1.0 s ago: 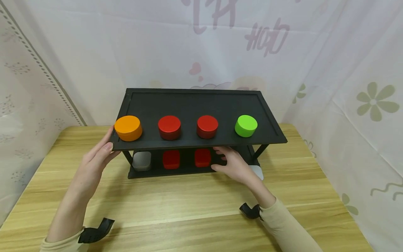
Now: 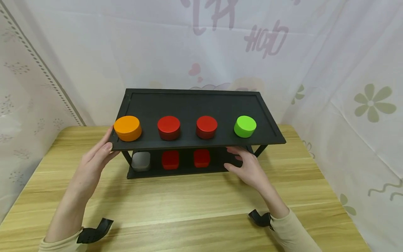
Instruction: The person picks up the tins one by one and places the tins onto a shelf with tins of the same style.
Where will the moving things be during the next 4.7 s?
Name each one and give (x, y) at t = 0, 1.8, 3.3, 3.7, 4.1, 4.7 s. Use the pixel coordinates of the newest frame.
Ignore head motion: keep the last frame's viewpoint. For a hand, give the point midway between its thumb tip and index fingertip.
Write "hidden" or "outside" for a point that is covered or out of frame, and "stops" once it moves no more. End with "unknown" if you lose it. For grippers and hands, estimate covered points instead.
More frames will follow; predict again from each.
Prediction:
right hand: (221, 157) (244, 172) (247, 175) (248, 176) (247, 174) (245, 170)

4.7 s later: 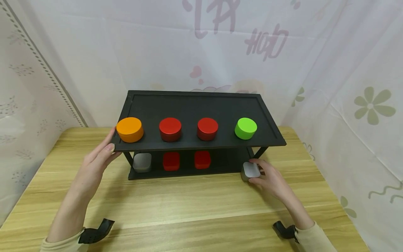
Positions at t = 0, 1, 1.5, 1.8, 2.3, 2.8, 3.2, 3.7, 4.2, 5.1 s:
silver square tin: (251, 172) (245, 164) (242, 161) (241, 160) (238, 159) stops
right hand: (245, 171) (239, 164) (237, 161) (235, 159) stops

